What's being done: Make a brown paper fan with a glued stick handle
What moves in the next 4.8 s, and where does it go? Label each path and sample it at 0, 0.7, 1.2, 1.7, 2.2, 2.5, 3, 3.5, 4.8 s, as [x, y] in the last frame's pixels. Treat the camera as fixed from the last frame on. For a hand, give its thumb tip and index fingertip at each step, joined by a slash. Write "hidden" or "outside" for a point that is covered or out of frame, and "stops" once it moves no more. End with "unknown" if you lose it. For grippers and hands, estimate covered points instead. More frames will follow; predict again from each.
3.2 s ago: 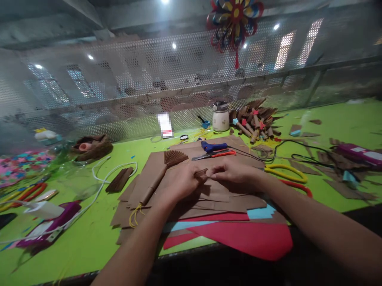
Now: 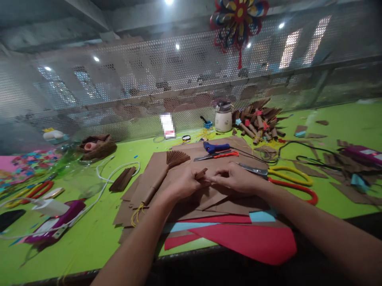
brown paper sheet being pleated: [213, 193] [222, 190] [220, 181] [233, 197] [216, 186] [213, 191] [210, 185] stops
small pleated brown paper bundle: [201, 173] [203, 176] [196, 173] [201, 177] [187, 163] [199, 175] [199, 176] [201, 179] [201, 180]
left hand: [211, 184]/[210, 187] [211, 183]/[202, 190] [209, 179]/[204, 190] [218, 189]/[213, 191] [205, 168]/[206, 170] [207, 179]/[202, 186] [206, 182]/[202, 187] [203, 181]/[202, 185] [197, 181]/[194, 184]
right hand: [214, 180]/[215, 184] [220, 175]/[230, 179] [225, 159]/[227, 165] [227, 187]/[216, 183] [220, 177]/[218, 182] [212, 183]/[211, 188] [214, 180]/[213, 185] [214, 181]/[216, 184] [219, 181]/[220, 183]

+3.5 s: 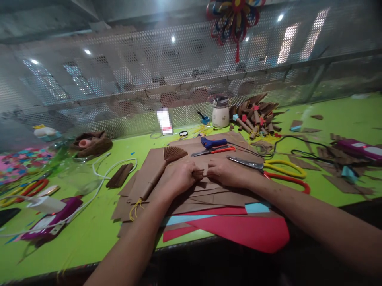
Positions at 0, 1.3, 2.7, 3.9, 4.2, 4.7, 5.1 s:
brown paper sheet being pleated: [207, 180] [207, 181] [209, 183] [216, 178] [215, 177] [214, 162] [210, 166]
small pleated brown paper bundle: [198, 174] [198, 175] [196, 170] [198, 169] [197, 169] [191, 163] [196, 172]
left hand: [200, 176]/[199, 180] [194, 176]/[191, 179] [207, 174]/[203, 184] [209, 171]/[204, 180] [207, 174]/[202, 183] [205, 172]/[202, 178] [212, 180]/[214, 181]
right hand: [210, 175]/[212, 179] [216, 175]/[217, 178] [217, 172]/[208, 168] [211, 164]/[215, 168] [214, 162]/[220, 166] [223, 157]/[214, 153] [219, 171]/[215, 174]

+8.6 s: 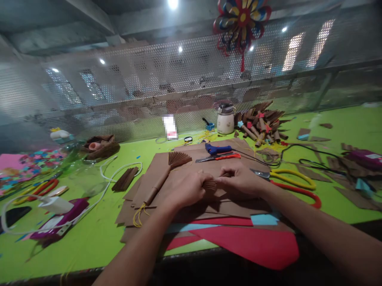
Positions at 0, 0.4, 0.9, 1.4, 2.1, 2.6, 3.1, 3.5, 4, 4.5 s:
brown paper sheet being pleated: [218, 190] [223, 184] [222, 180] [220, 184] [221, 181] [221, 182] [219, 172] [216, 173] [214, 186] [215, 188]
small pleated brown paper bundle: [209, 184] [212, 187] [208, 180] [205, 177] [203, 174] [202, 173] [198, 169] [201, 170] [203, 176] [207, 181]
left hand: [207, 188]/[212, 191] [215, 194]/[212, 184] [208, 183]/[214, 186] [215, 179]/[215, 186] [215, 177]/[209, 187] [215, 177]/[208, 185] [213, 177]/[210, 183] [213, 176]/[215, 179] [212, 180]/[209, 185] [209, 184]/[207, 189]
right hand: [216, 180]/[221, 184] [221, 174]/[227, 178] [223, 170]/[230, 174] [220, 176]/[222, 180] [226, 167]/[230, 173] [219, 171]/[222, 172] [233, 161]/[221, 158] [224, 174]/[219, 178] [216, 181]/[216, 187] [217, 182]/[216, 188]

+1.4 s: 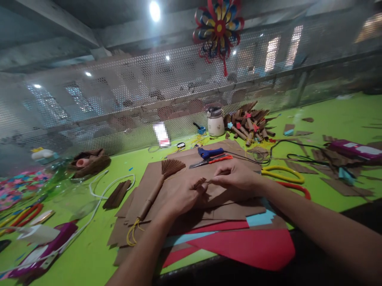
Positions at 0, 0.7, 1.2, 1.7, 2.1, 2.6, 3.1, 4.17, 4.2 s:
brown paper sheet being pleated: [214, 189] [215, 186] [214, 187] [212, 178] [209, 178] [209, 192] [210, 194] [208, 188] [208, 189]
small pleated brown paper bundle: [199, 184] [196, 181] [195, 180] [190, 177] [194, 178] [197, 183] [202, 188] [195, 184] [194, 183]
left hand: [208, 185]/[210, 192] [208, 183]/[204, 193] [208, 183]/[203, 191] [206, 183]/[204, 189] [206, 182]/[209, 185] [206, 186]/[203, 192] [204, 190]/[203, 195] [197, 191]/[195, 194] [198, 190]/[196, 194]
right hand: [213, 181]/[216, 185] [218, 172]/[223, 177] [211, 176]/[215, 177] [223, 165]/[212, 164] [216, 180]/[212, 184] [210, 186]/[211, 192] [211, 187]/[212, 193] [220, 185]/[221, 188] [220, 185]/[221, 188]

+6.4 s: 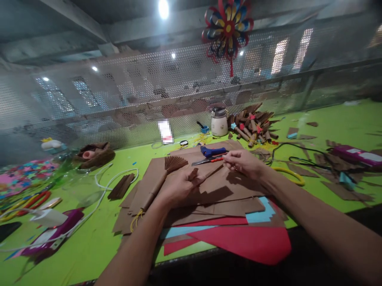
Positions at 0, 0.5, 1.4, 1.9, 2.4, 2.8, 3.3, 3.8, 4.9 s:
brown paper sheet being pleated: [211, 172] [214, 176] [210, 187] [211, 189] [211, 188] [212, 188] [208, 185] [205, 190] [210, 178]
small pleated brown paper bundle: [193, 175] [199, 179] [202, 183] [205, 183] [201, 185] [200, 185] [198, 181] [195, 177] [202, 182]
left hand: [206, 177]/[199, 187] [213, 186]/[216, 192] [204, 185]/[204, 190] [205, 185]/[205, 191] [198, 187]/[198, 192] [197, 189]/[197, 192] [202, 185]/[198, 191] [207, 187]/[202, 191] [210, 181]/[208, 186]
right hand: [222, 162]/[227, 166] [217, 175]/[214, 179] [214, 185]/[214, 188] [214, 184]/[213, 189] [221, 184]/[223, 190] [226, 185]/[225, 190] [216, 184]/[218, 187] [217, 185]/[216, 190] [212, 177]/[215, 178]

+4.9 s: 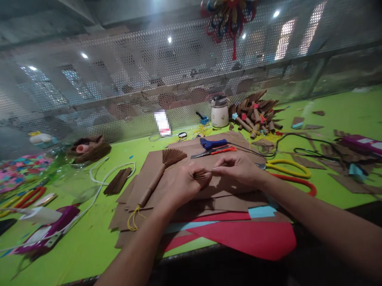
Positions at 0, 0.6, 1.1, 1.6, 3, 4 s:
brown paper sheet being pleated: [210, 172] [213, 170] [214, 170] [217, 163] [209, 179] [214, 178]
small pleated brown paper bundle: [202, 177] [199, 177] [196, 171] [192, 167] [200, 176] [204, 181]
left hand: [210, 176]/[208, 181] [211, 175]/[209, 182] [207, 176]/[204, 185] [211, 176]/[206, 181] [202, 179]/[202, 183] [198, 180]/[200, 182]
right hand: [213, 172]/[216, 173] [217, 167]/[221, 169] [219, 163]/[225, 167] [223, 163]/[216, 157] [215, 176]/[214, 180] [223, 175]/[224, 179]

